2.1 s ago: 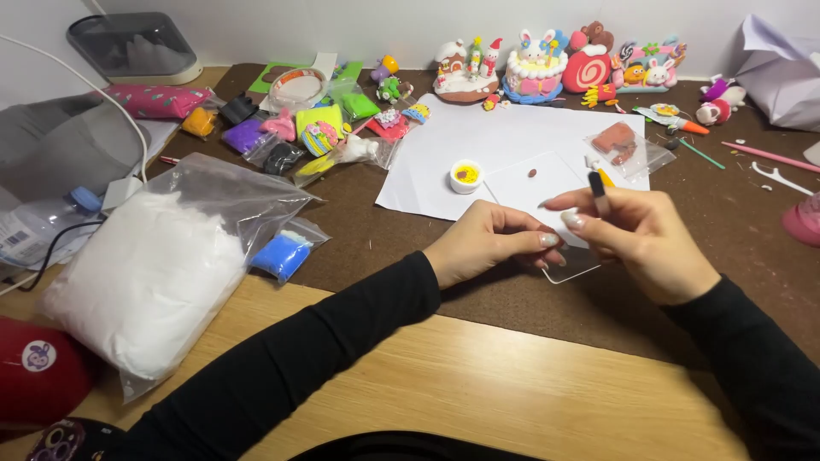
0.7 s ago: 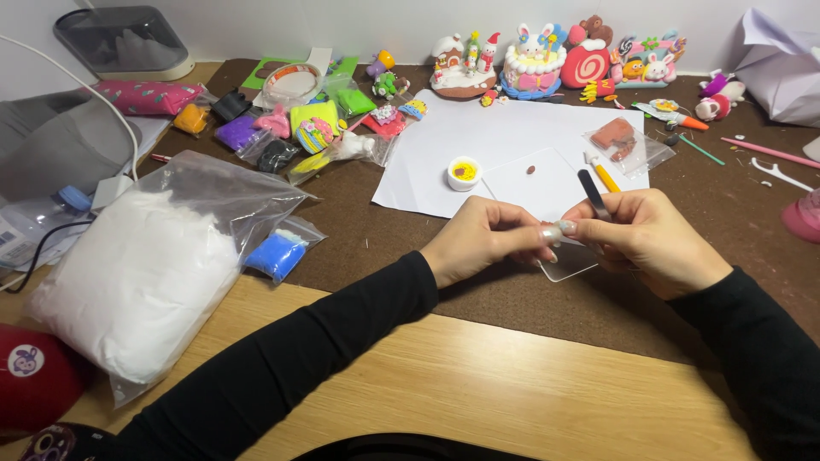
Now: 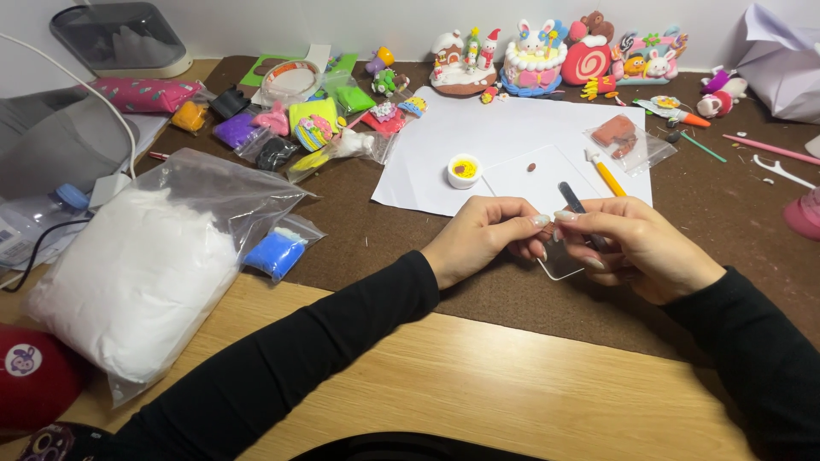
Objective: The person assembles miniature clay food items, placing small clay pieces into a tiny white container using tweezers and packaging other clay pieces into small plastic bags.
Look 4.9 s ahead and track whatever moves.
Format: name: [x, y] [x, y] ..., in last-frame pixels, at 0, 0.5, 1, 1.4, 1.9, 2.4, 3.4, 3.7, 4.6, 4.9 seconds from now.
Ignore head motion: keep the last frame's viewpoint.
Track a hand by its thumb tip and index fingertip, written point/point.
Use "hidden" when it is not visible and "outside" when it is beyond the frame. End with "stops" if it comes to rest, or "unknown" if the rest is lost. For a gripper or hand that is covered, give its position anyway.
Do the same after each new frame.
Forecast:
metal tweezers: [580, 213] [581, 209] [585, 206] [584, 206] [583, 210] [584, 209] [582, 211] [582, 210] [601, 200] [589, 207]
left hand: [542, 223]/[544, 238] [543, 219]/[543, 238] [543, 221]/[544, 241] [541, 218]/[546, 243] [545, 223]/[546, 248] [546, 223]/[545, 248] [546, 222]/[545, 248] [547, 226]/[545, 253] [549, 235]/[547, 244] [550, 243]/[543, 253]
right hand: [558, 217]/[584, 246] [559, 224]/[563, 243] [562, 230]/[558, 236] [559, 232]/[557, 240] [559, 234]/[555, 243] [561, 231]/[566, 245] [560, 231]/[563, 245] [558, 236]/[556, 244] [575, 218]/[576, 230] [560, 231]/[561, 235]

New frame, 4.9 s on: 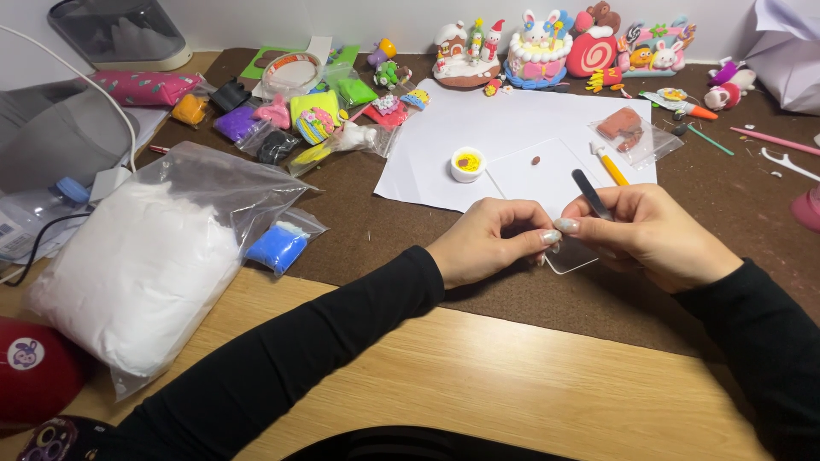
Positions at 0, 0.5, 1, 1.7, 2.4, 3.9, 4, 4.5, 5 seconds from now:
metal tweezers: [594, 201] [621, 188] [594, 218] [596, 226] [596, 218] [583, 225] [585, 228] [618, 210] [593, 233]
left hand: [556, 238]/[548, 247] [541, 204]/[550, 220] [543, 205]/[555, 211] [542, 204]/[555, 212] [540, 202]/[553, 208] [544, 198]/[555, 210] [544, 198]/[555, 211] [538, 196]/[554, 216] [548, 214]/[549, 220]
right hand: [565, 226]/[566, 230] [577, 212]/[571, 201] [555, 220]/[564, 215] [561, 213]/[554, 203] [556, 218]/[605, 257] [574, 225]/[563, 235] [574, 226]/[570, 242] [572, 217]/[611, 253] [573, 237]/[614, 257]

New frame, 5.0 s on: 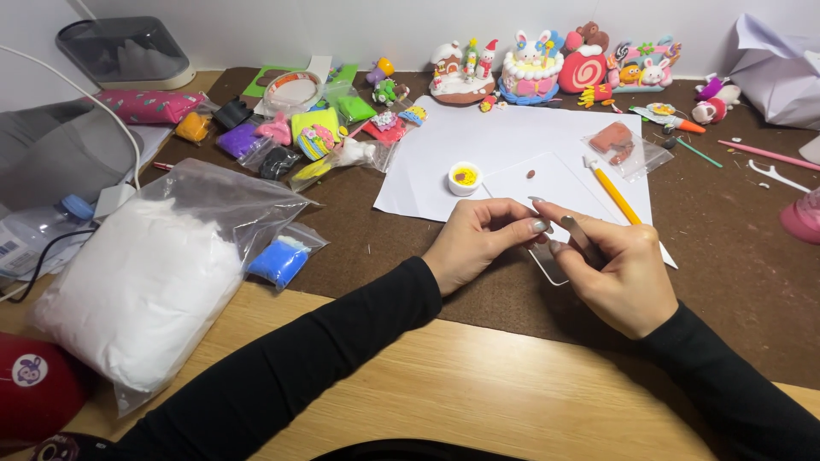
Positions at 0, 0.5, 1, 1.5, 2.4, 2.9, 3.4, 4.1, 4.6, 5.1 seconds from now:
metal tweezers: [584, 245] [585, 245] [588, 241] [592, 236] [602, 228] [594, 205] [583, 223] stops
flat square brown clay piece: [545, 225] hidden hidden hidden [533, 210] [541, 214] hidden hidden hidden hidden
left hand: [541, 226]/[542, 232] [544, 234]/[538, 234] [543, 231]/[543, 237] [540, 238]/[547, 227] [526, 195]/[541, 210] [536, 205]/[544, 213] [547, 215]/[550, 221] [548, 219]/[550, 225] [544, 224]/[547, 226] [544, 232]/[546, 233]
right hand: [565, 248]/[605, 267] [569, 239]/[576, 267] [571, 238]/[544, 207] [566, 242]/[610, 262] [585, 232]/[565, 196] [553, 233]/[558, 186] [541, 237]/[545, 205] [548, 233]/[548, 209] [550, 233]/[549, 210] [553, 238]/[548, 221]

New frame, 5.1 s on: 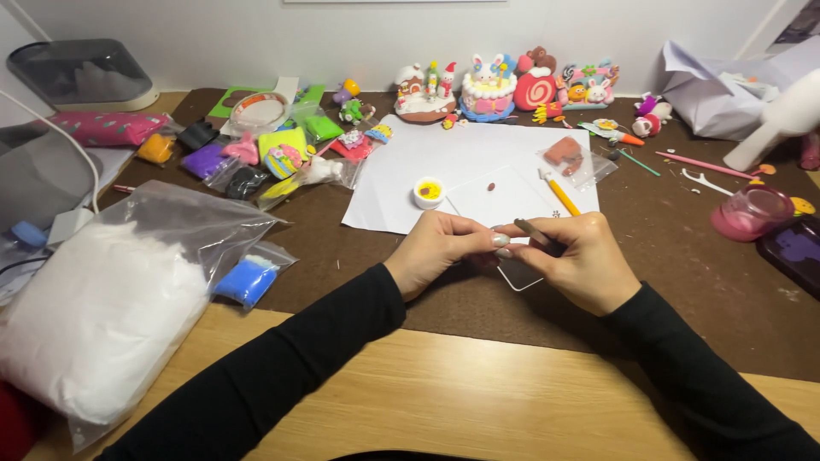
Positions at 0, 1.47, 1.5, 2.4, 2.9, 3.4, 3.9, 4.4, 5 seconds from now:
metal tweezers: [538, 236] [547, 224] [548, 224] [530, 256] [511, 258] [577, 210] [596, 222] [586, 222] [596, 219]
tiny white bowl with yellow clay noodles: [429, 193] [429, 193] [429, 193] [424, 192] [425, 189] [465, 212] [510, 230] [520, 237] [516, 233]
flat square brown clay piece: hidden hidden hidden [444, 273] [444, 273] [494, 206] [559, 223] [532, 228] [520, 227]
left hand: [501, 241]/[504, 241] [492, 224]/[505, 234] [492, 223]/[505, 234] [432, 215]/[421, 163] [431, 206]/[424, 158] [470, 233]/[469, 176] [511, 257]/[521, 178] [514, 265]/[524, 188] [513, 258]/[512, 220]
right hand: [511, 246]/[505, 230] [518, 243]/[512, 217] [518, 243]/[512, 217] [487, 257]/[478, 259] [475, 259]/[479, 267] [565, 220]/[554, 200] [616, 231]/[617, 228] [600, 234]/[589, 229] [603, 229]/[592, 228]

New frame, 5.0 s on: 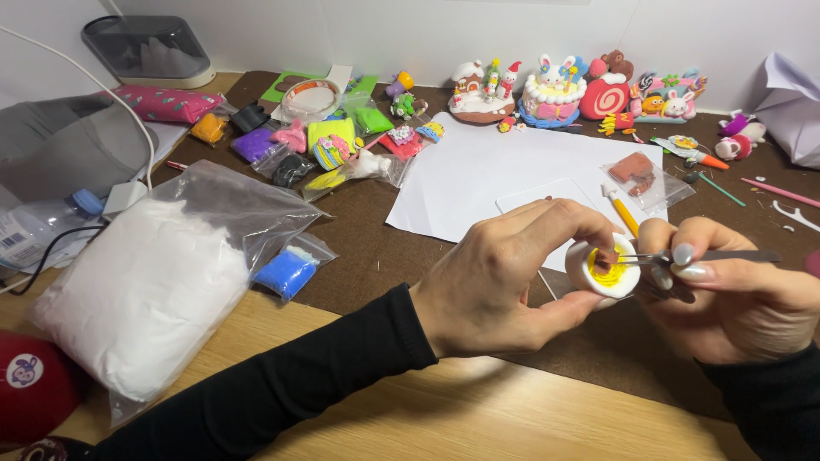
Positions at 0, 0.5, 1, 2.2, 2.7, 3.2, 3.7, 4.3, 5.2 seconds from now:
metal tweezers: [694, 257] [710, 258] [725, 259] [747, 253] [766, 229] [710, 224] [743, 221] [763, 215] hidden
tiny white bowl with yellow clay noodles: [605, 266] [604, 267] [605, 273] [605, 271] [547, 224] [478, 194] stops
flat square brown clay piece: [606, 259] [605, 261] [606, 267] [600, 267] [541, 221] [475, 192] stops
left hand: [595, 294]/[606, 253] [596, 292]/[608, 255] [608, 298]/[606, 267] [602, 295]/[600, 269] [555, 250]/[565, 186] [491, 217]/[478, 179] [484, 215]/[480, 174] [482, 215]/[482, 174] [541, 190]/[559, 195]
right hand: [702, 270]/[689, 268] [709, 273]/[691, 267] [709, 277]/[688, 268] [699, 244]/[691, 260] [726, 215]/[707, 217] [674, 210]/[653, 207] [702, 193]/[683, 194] [707, 198]/[699, 189] outside

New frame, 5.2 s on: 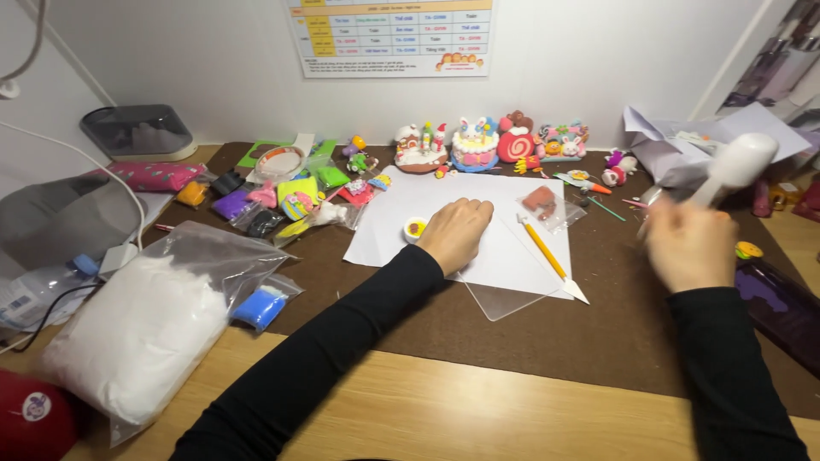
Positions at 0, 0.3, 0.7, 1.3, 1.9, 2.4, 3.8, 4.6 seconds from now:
small plastic bag of brown clay: [545, 204] [545, 204] [540, 199] [536, 191] [522, 182] [522, 240] stops
left hand: [464, 224]/[477, 226] [522, 255]/[513, 260] [476, 287]/[455, 298] [475, 294]/[463, 295] [467, 289]/[475, 286] [535, 331]/[529, 319] [585, 441]/[581, 427] [596, 458]/[596, 442]
right hand: [655, 199]/[666, 238] [607, 249]/[646, 227] [560, 222]/[550, 215] [557, 214]/[561, 216] [558, 178]/[579, 190] [583, 256]/[585, 256] [726, 348]/[715, 367] [657, 255]/[653, 268]

